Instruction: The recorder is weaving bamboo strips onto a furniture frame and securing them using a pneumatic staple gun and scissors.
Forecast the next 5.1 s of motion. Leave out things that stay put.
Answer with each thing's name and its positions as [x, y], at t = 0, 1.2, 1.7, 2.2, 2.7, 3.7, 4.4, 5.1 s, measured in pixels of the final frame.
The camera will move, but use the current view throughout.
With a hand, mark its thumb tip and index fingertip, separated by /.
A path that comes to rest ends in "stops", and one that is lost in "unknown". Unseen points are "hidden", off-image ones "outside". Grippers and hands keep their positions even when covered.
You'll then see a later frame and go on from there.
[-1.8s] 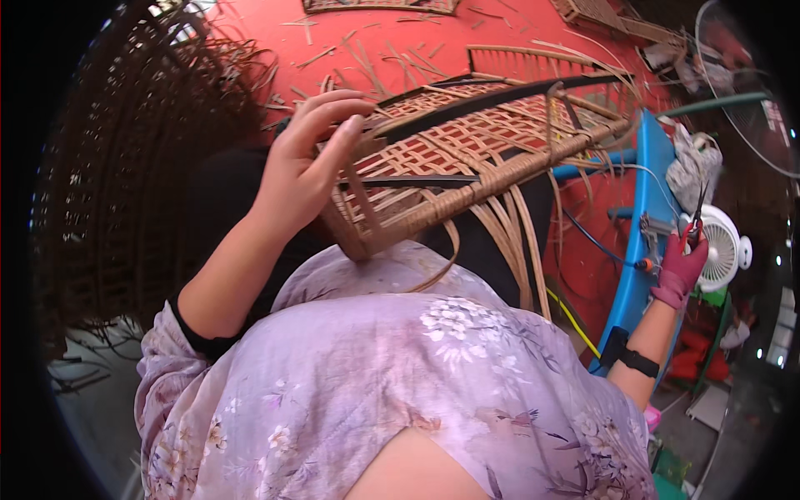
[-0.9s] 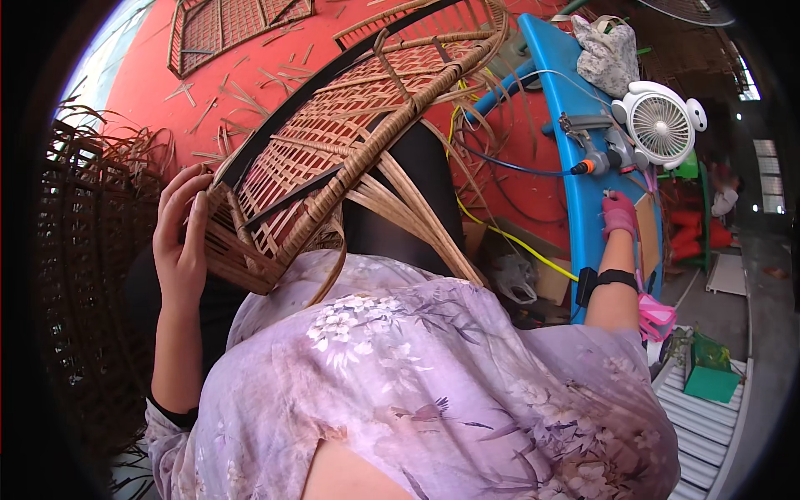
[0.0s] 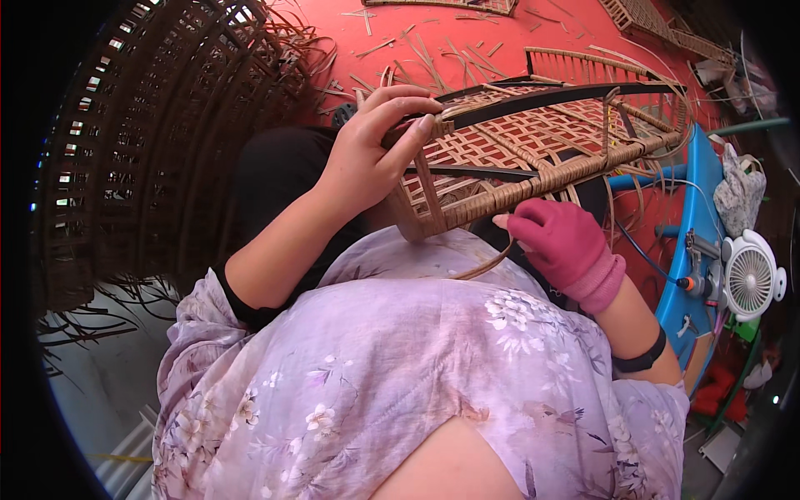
woven bamboo furniture frame: [538, 147] [588, 150] [581, 147] [566, 150] [517, 130] [466, 123] [457, 119] [466, 120]
metal scissors with wrapped handles: hidden hidden hidden hidden hidden [785, 185] [727, 166] [579, 176]
looped bamboo strip: [498, 259] [490, 247] [466, 253] [428, 251] [478, 269] [493, 304] [490, 266] [506, 257]
left hand: [427, 125]/[436, 109] [449, 180]/[484, 155] [423, 160]/[448, 139] [397, 165]/[416, 144] [432, 191]/[448, 167] [506, 225]/[492, 216] [493, 218]/[481, 205] [501, 214]/[496, 197]
right hand: [527, 242]/[515, 227] [483, 262]/[486, 299] [613, 207]/[600, 197] [685, 328]/[689, 330] [690, 320]/[689, 323] unknown

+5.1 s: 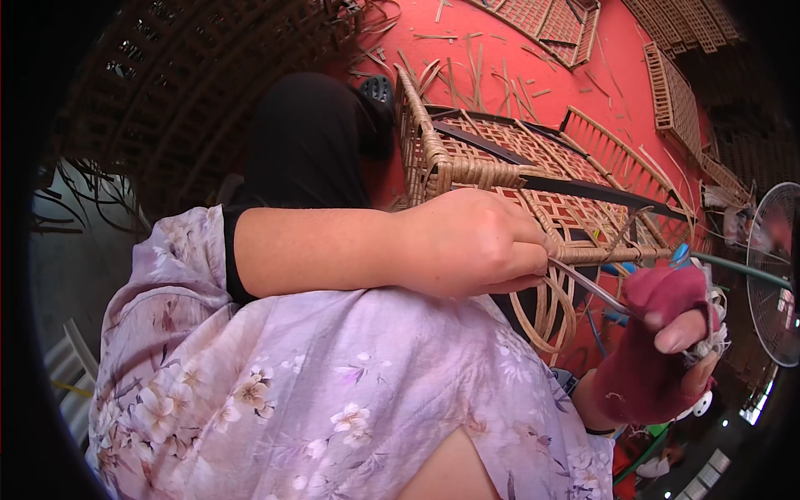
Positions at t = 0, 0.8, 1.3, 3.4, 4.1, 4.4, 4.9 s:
woven bamboo furniture frame: [538, 185] [537, 183] [538, 181] [588, 205] [586, 208] [586, 210] [591, 212]
metal scissors with wrapped handles: [631, 312] [647, 240] [631, 235] [631, 252] [592, 251] [579, 250] [570, 257]
looped bamboo strip: [538, 340] [525, 333] [526, 332] [507, 306] [500, 311] [496, 315] [477, 306]
left hand: [526, 283]/[530, 268] [510, 262]/[523, 250] [505, 264]/[502, 248] [493, 204]/[522, 191] [490, 209]/[514, 199] [485, 204]/[514, 198] [487, 197]/[517, 186]
right hand: [722, 374]/[668, 354] [767, 266]/[688, 311] [767, 289]/[680, 317] [708, 292]/[657, 318] [641, 314]/[589, 313] [632, 318]/[565, 298] [597, 353]/[552, 297]

